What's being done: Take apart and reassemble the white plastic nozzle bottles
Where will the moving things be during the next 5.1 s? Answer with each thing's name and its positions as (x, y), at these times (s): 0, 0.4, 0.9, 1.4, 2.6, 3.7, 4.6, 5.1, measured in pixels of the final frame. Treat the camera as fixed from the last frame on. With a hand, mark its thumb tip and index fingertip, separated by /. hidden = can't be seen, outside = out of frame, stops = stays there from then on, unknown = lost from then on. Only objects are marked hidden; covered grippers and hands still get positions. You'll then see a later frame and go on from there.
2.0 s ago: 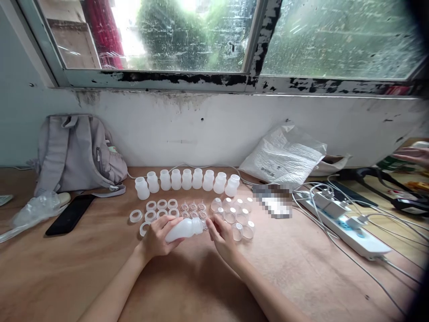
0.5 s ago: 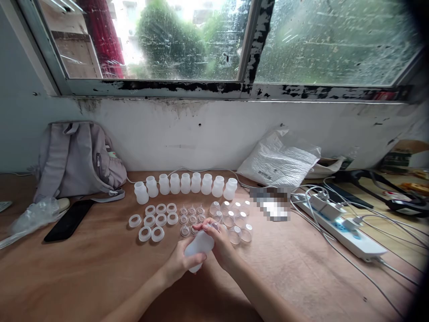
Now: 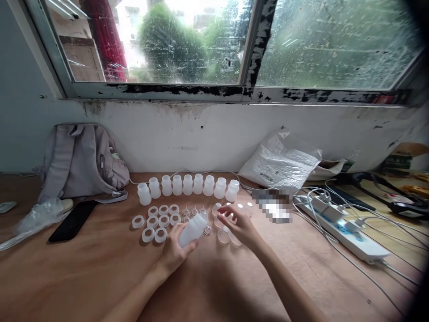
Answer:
white plastic bottle: (190, 233) (185, 230) (189, 235) (189, 237) (195, 247) (128, 203) (131, 203) (132, 205)
white collar with clear nozzle: (201, 220) (198, 218) (204, 227) (206, 229) (213, 242) (125, 193) (127, 193) (128, 194)
clear dome cap: (223, 235) (209, 226) (216, 218) (212, 227) (218, 242) (124, 190) stops
left hand: (196, 240)/(194, 226) (192, 237)/(186, 220) (194, 242)/(193, 226) (194, 244)/(195, 228) (200, 258)/(201, 239) (136, 208)/(128, 203) (138, 208)/(129, 202) (142, 205)/(129, 195)
right hand: (218, 217)/(215, 214) (216, 223)/(214, 218) (224, 214)/(221, 213) (219, 220)/(216, 224) (217, 228)/(217, 240) (205, 230)/(200, 240) (206, 233)/(209, 245) (209, 231)/(208, 223)

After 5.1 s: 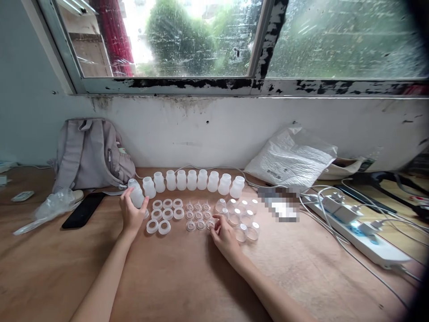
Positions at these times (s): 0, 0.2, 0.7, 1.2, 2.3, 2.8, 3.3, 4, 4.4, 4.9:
white plastic collar ring: (164, 227) (165, 227) (185, 218) (199, 230) (203, 235) (201, 234) (199, 234) (204, 237) (205, 238) (190, 228)
clear silicone nozzle: (210, 224) (210, 224) (209, 223) (205, 230) (203, 234) (201, 232) (199, 232) (204, 234) (205, 236) (197, 227)
left hand: (147, 197)/(135, 187) (171, 221)/(168, 219) (189, 220)/(190, 213) (196, 226)/(200, 222) (200, 231)/(206, 225) (201, 236)/(203, 228) (199, 235)/(200, 228) (203, 240)/(207, 231) (203, 243)/(208, 235) (193, 227)/(195, 221)
right hand: (212, 225)/(212, 217) (211, 225)/(210, 221) (209, 226)/(210, 222) (210, 233)/(203, 228) (204, 231)/(202, 229) (203, 231)/(203, 229) (202, 233)/(202, 231) (206, 234)/(208, 234) (208, 236)/(209, 233) (205, 227)/(202, 227)

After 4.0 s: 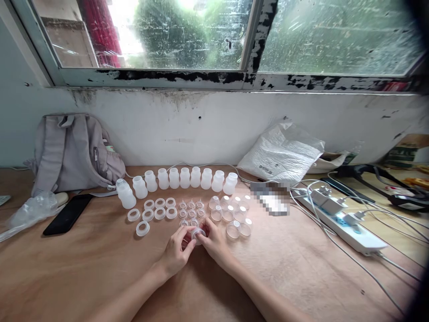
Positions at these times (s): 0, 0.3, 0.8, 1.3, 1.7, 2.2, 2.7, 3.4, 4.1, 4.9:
white plastic bottle: (140, 187) (140, 187) (140, 187) (140, 187) (140, 187) (139, 187) (160, 208) (181, 229) (181, 229) (180, 233)
white plastic collar ring: (198, 236) (198, 237) (183, 228) (185, 233) (184, 233) (185, 231) (194, 221) (200, 211) (199, 219) (196, 226)
clear silicone nozzle: (198, 233) (198, 235) (190, 226) (189, 234) (189, 235) (192, 231) (199, 224) (206, 216) (206, 217) (204, 224)
left hand: (196, 240)/(200, 230) (196, 243)/(201, 234) (186, 227)/(188, 220) (189, 229)/(189, 237) (190, 231)/(190, 233) (146, 186)/(138, 179) (162, 203)/(162, 201) (187, 235)/(183, 214) (182, 237)/(184, 217) (182, 240)/(187, 222)
right hand: (199, 233)/(202, 232) (201, 235)/(203, 232) (198, 226)/(195, 226) (193, 237)/(198, 244) (194, 237)/(199, 244) (196, 232)/(198, 237) (203, 225)/(203, 230) (209, 218)/(209, 222) (210, 218)/(209, 219) (207, 221)/(207, 225)

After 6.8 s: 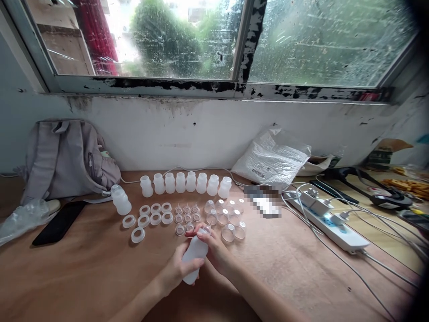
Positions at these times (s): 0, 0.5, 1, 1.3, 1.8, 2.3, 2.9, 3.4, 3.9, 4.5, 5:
white plastic bottle: (194, 259) (191, 243) (190, 241) (188, 239) (188, 239) (186, 241) (187, 245) (189, 254) (191, 252) (192, 239) (194, 246)
white plastic collar ring: (202, 235) (201, 233) (201, 234) (199, 232) (200, 230) (199, 231) (201, 237) (203, 247) (205, 247) (193, 228) (194, 233)
clear dome cap: (228, 233) (228, 233) (222, 223) (214, 221) (206, 224) (205, 227) (207, 234) (208, 246) (209, 245) (193, 224) (195, 229)
left hand: (203, 259)/(203, 244) (191, 252)/(191, 229) (192, 251)/(191, 227) (192, 250)/(189, 226) (191, 249)/(189, 227) (190, 249)/(189, 227) (191, 255)/(191, 232) (192, 266)/(195, 240) (194, 263)/(196, 239) (199, 253)/(187, 238) (195, 240)/(194, 214)
right hand: (199, 234)/(198, 233) (215, 219)/(213, 218) (226, 228)/(223, 224) (219, 213)/(220, 218) (211, 219)/(212, 223) (209, 221)/(210, 225) (207, 225)/(211, 233) (205, 233)/(209, 246) (206, 232)/(205, 244) (202, 228)/(196, 230) (205, 226)/(200, 229)

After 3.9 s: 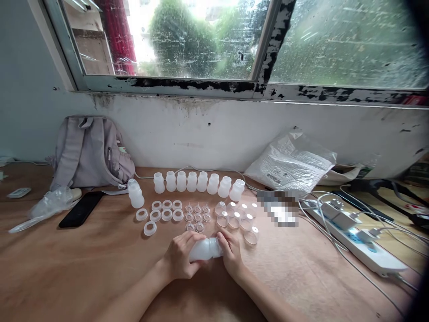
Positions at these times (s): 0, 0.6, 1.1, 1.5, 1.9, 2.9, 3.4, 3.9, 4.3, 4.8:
white plastic bottle: (201, 250) (203, 238) (206, 245) (200, 223) (159, 185) (148, 189) stops
white plastic collar ring: (216, 247) (205, 227) (208, 233) (199, 207) (159, 173) (145, 178) stops
clear dome cap: (221, 246) (205, 223) (208, 228) (198, 202) (158, 169) (144, 174) stops
white plastic collar ring: (178, 216) (178, 216) (178, 216) (178, 216) (178, 216) (178, 216) (178, 216) (179, 216) (178, 218) (194, 230)
left hand: (204, 261)/(207, 238) (209, 252)/(198, 237) (208, 239)/(208, 213) (202, 207)/(198, 197) (164, 171)/(158, 167) (150, 176)/(145, 174) (153, 178)/(151, 170) (184, 220)/(183, 218) (182, 219)/(179, 218) (197, 237)/(194, 231)
right hand: (218, 233)/(216, 244) (214, 228)/(207, 229) (217, 226)/(211, 229) (217, 227)/(210, 230) (214, 227)/(207, 230) (211, 227)/(205, 232) (210, 228)/(205, 232) (203, 231)/(201, 226) (205, 226)/(206, 224) (205, 231)/(204, 223)

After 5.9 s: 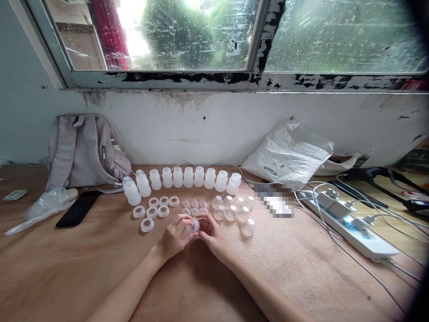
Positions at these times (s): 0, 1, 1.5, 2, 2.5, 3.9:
white plastic collar ring: (194, 225) (196, 228) (196, 228) (196, 234) (195, 230) (194, 225)
right hand: (197, 232)/(198, 219) (197, 225)/(201, 227) (197, 225)/(197, 225) (195, 228)/(197, 233) (196, 226)/(197, 228) (196, 229)/(194, 225)

